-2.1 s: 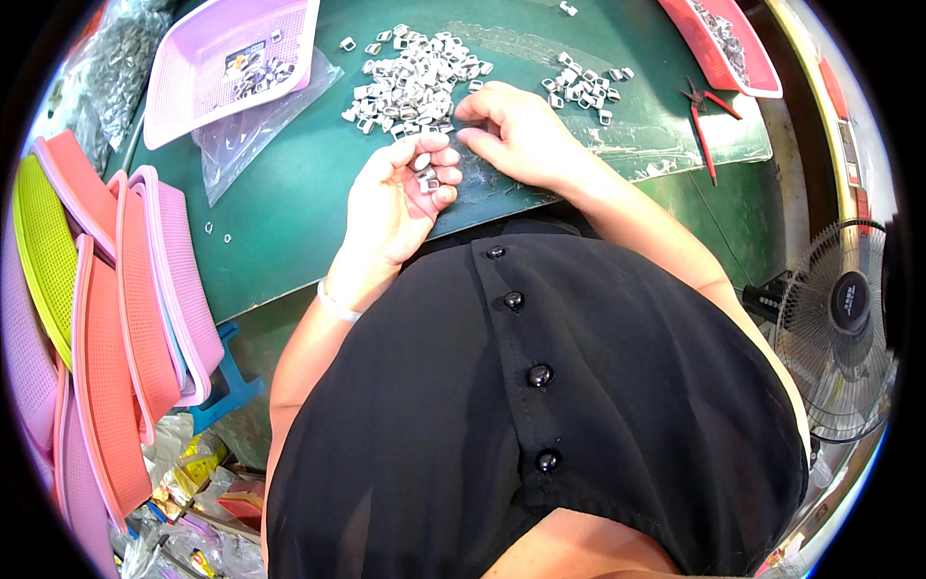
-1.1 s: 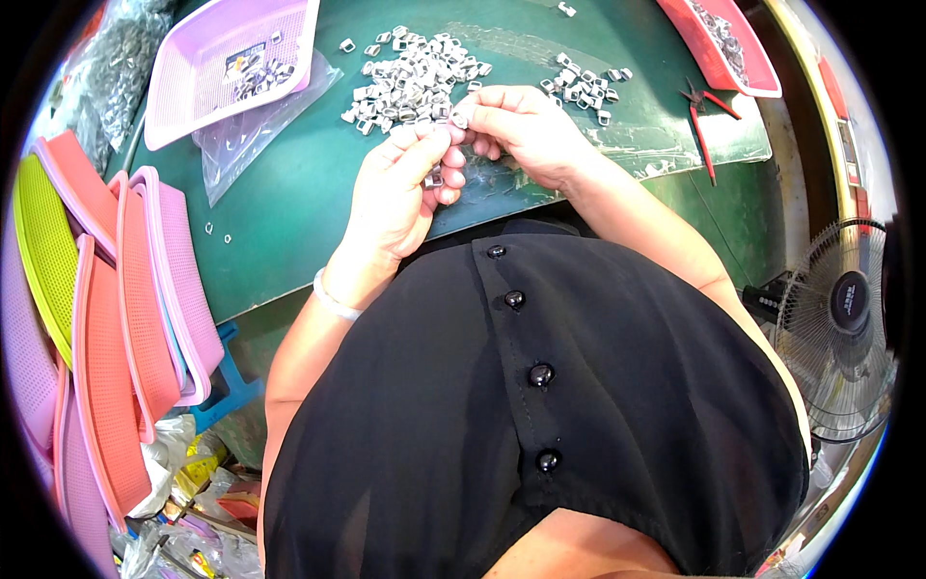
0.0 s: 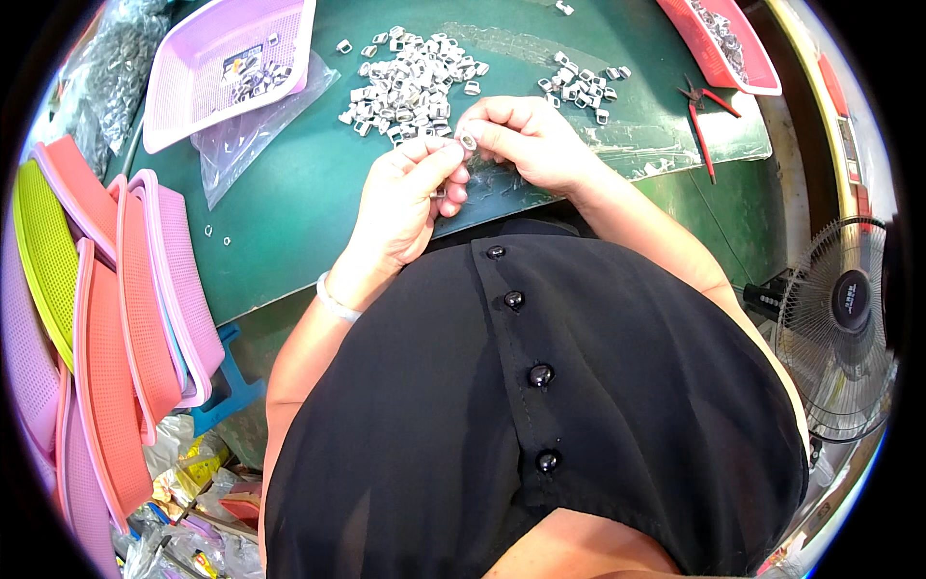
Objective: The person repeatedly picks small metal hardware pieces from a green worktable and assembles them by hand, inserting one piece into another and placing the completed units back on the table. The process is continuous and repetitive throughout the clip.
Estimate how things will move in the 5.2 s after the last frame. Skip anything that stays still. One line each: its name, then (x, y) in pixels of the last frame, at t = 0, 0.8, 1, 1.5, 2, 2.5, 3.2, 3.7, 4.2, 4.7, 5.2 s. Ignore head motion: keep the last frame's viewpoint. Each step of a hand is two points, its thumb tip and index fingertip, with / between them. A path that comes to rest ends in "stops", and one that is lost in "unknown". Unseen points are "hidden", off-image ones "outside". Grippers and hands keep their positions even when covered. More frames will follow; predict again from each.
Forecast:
small silver metal buckle: (472, 88) (472, 88) (472, 88) (472, 88) (472, 88) (472, 88) (472, 88) (471, 87) (457, 139) stops
right hand: (468, 127)/(456, 138) (467, 137)/(468, 154) (466, 140)/(468, 156) (475, 146)/(457, 142) (478, 159)/(478, 149) (476, 160)/(482, 148) (550, 85)/(552, 76) (478, 91)/(473, 80) (470, 139)/(468, 127) (472, 141)/(468, 134) (475, 141)/(467, 135)

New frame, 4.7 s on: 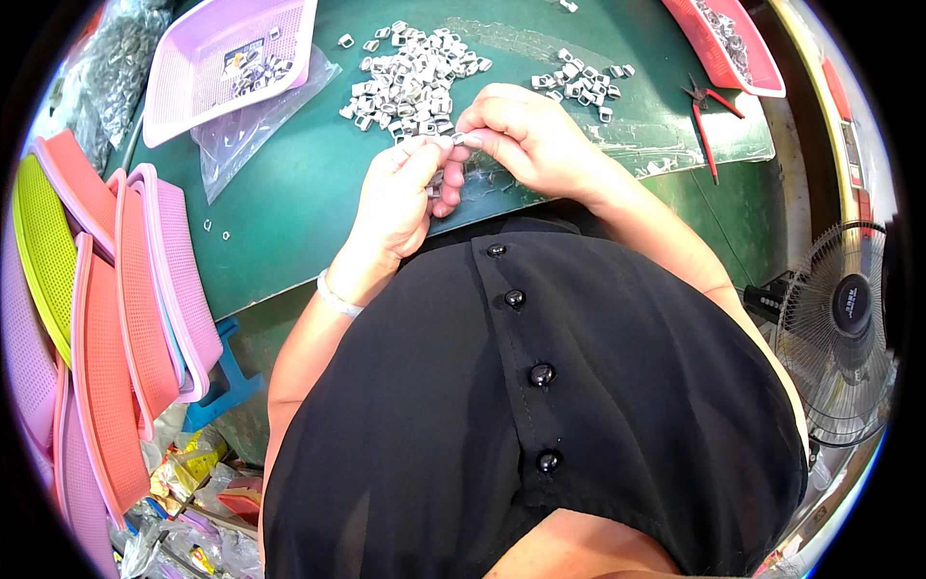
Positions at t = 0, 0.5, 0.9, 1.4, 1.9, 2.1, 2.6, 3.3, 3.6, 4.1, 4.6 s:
small silver metal buckle: (460, 139) (462, 140) (468, 142) (493, 123) hidden hidden hidden hidden hidden hidden hidden
small silver metal buckle: hidden hidden hidden hidden hidden (440, 109) (461, 107) (490, 115) (557, 76) hidden hidden
left hand: (445, 142)/(460, 156) (447, 143)/(462, 157) (454, 147)/(465, 161) (461, 152)/(468, 164) (454, 150)/(463, 162) stops
right hand: (475, 137)/(470, 130) (478, 137)/(470, 131) (483, 140)/(471, 136) (514, 122)/(502, 114) (467, 114)/(456, 94) (454, 118)/(443, 99) (474, 105)/(461, 103) (502, 108)/(487, 109) (557, 77)/(552, 66) (465, 114)/(466, 98) (469, 132)/(462, 116)

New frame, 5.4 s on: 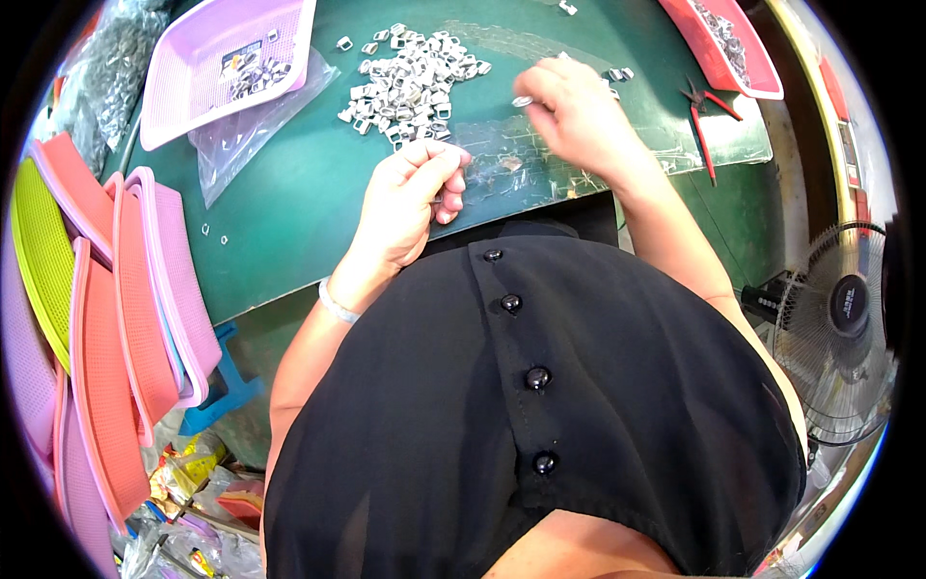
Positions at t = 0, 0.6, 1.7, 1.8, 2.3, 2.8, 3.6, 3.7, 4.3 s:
small silver metal buckle: hidden hidden (407, 112) (419, 96) (468, 145) (470, 146) hidden hidden hidden
small silver metal buckle: hidden hidden hidden hidden (444, 132) (444, 132) (443, 132) (443, 131) (442, 151)
left hand: (453, 154)/(465, 161) (451, 159)/(463, 165) (452, 160)/(465, 165) (452, 160)/(464, 164) (445, 151)/(457, 158) (445, 153)/(460, 158) (434, 163)/(445, 161) (433, 160)/(442, 156) (423, 147)/(435, 152)
right hand: (534, 105)/(526, 93) (463, 122)/(467, 114) (418, 110)/(411, 103) (427, 99)/(424, 95) (474, 132)/(465, 137) (482, 153)/(464, 142) (458, 135)/(449, 123) (458, 135)/(450, 123) (449, 165)/(445, 153)

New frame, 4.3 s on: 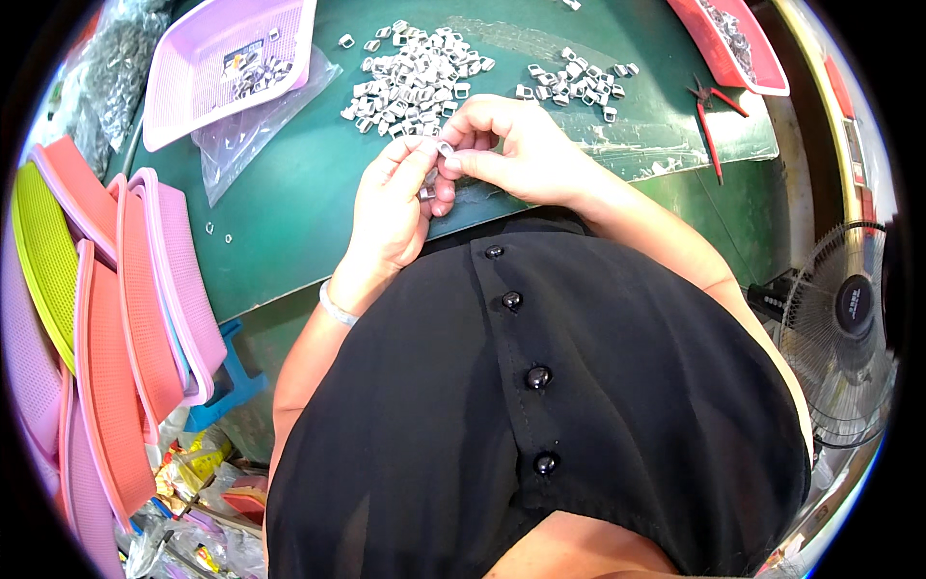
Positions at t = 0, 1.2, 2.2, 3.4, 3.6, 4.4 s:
handful of small metal buckles: (427, 187) (413, 197) (419, 200) (423, 205) (423, 206) hidden
left hand: (427, 144)/(439, 149) (409, 156)/(434, 161) (421, 160)/(442, 162) (430, 163)/(443, 165) (431, 163)/(444, 167) unknown
right hand: (453, 162)/(450, 151) (513, 106)/(522, 90) (474, 133)/(467, 125) (468, 162)/(466, 148) (467, 167)/(465, 152) (467, 170)/(463, 159)

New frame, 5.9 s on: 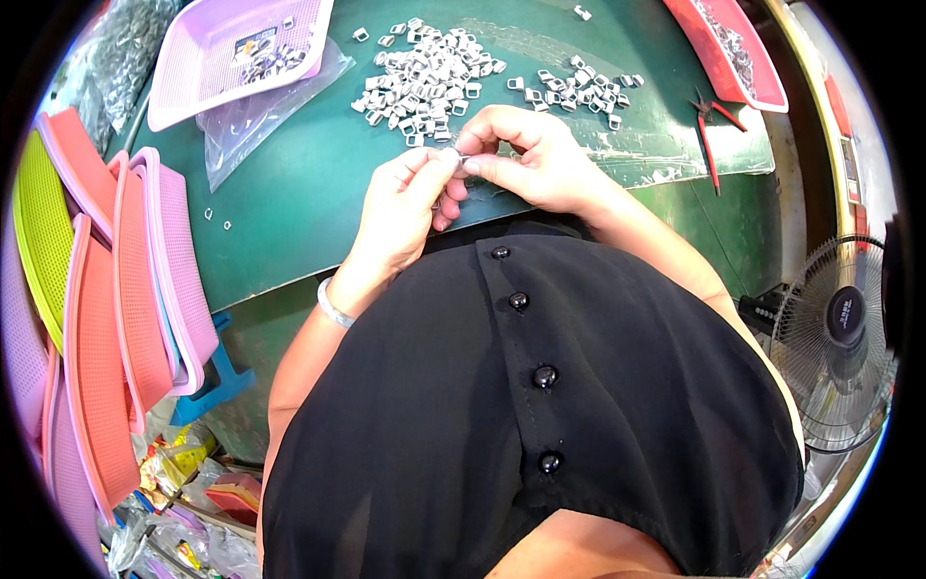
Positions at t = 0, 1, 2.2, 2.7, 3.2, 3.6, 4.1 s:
small silver metal buckle: (441, 135) (441, 134) (454, 152) (449, 154) (444, 156) hidden hidden
left hand: (446, 154)/(460, 172) (403, 149)/(420, 163) (432, 150)/(456, 166) (431, 149)/(454, 166) (437, 161)/(456, 152) (426, 162)/(439, 155) (423, 150)/(443, 150)
right hand: (472, 165)/(464, 150) (450, 143)/(454, 131) (464, 155)/(457, 149) (466, 163)/(459, 151) (473, 152)/(461, 126) (456, 125)/(452, 110) (451, 131)/(447, 117)

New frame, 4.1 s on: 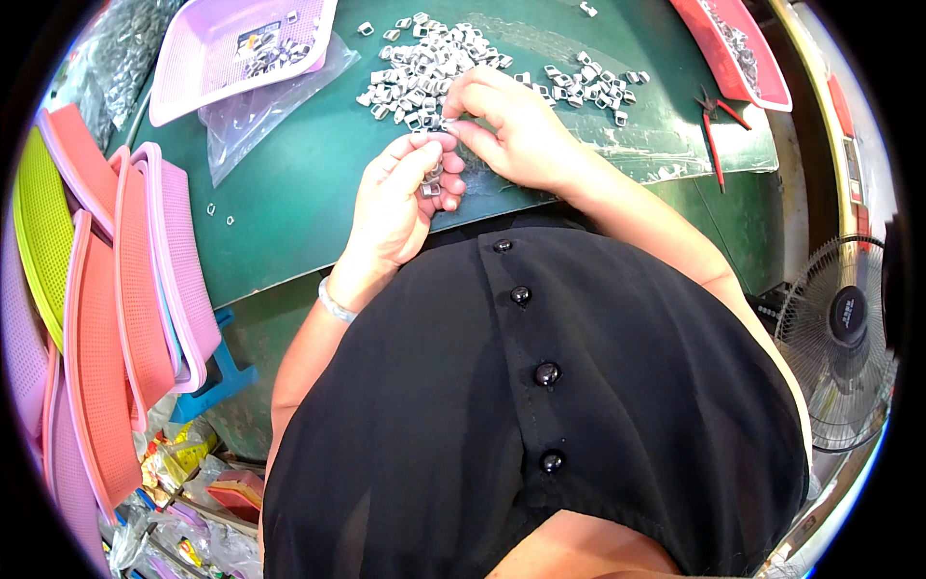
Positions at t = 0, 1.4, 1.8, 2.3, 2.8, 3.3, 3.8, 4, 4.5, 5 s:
small silver metal buckle: (446, 126) (461, 148) (457, 152) hidden hidden hidden hidden hidden hidden hidden
small silver metal buckle: hidden hidden hidden (448, 123) (449, 120) (454, 136) (448, 142) (452, 142) (474, 151) (535, 89)
left hand: (430, 144)/(449, 145) (441, 149)/(453, 147) (456, 156)/(458, 152) (445, 164)/(444, 145) (419, 144)/(435, 145) (431, 134)/(449, 150) (428, 138)/(449, 151) (431, 141)/(450, 152) (452, 148)/(462, 163) (460, 149)/(469, 166)
right hand: (457, 126)/(454, 112) (474, 158)/(453, 104) (474, 157)/(453, 105) (479, 139)/(470, 114) (456, 129)/(464, 119) (464, 144)/(445, 113) (466, 147)/(446, 112) (469, 147)/(450, 112) (485, 154)/(470, 126) (545, 91)/(541, 82)

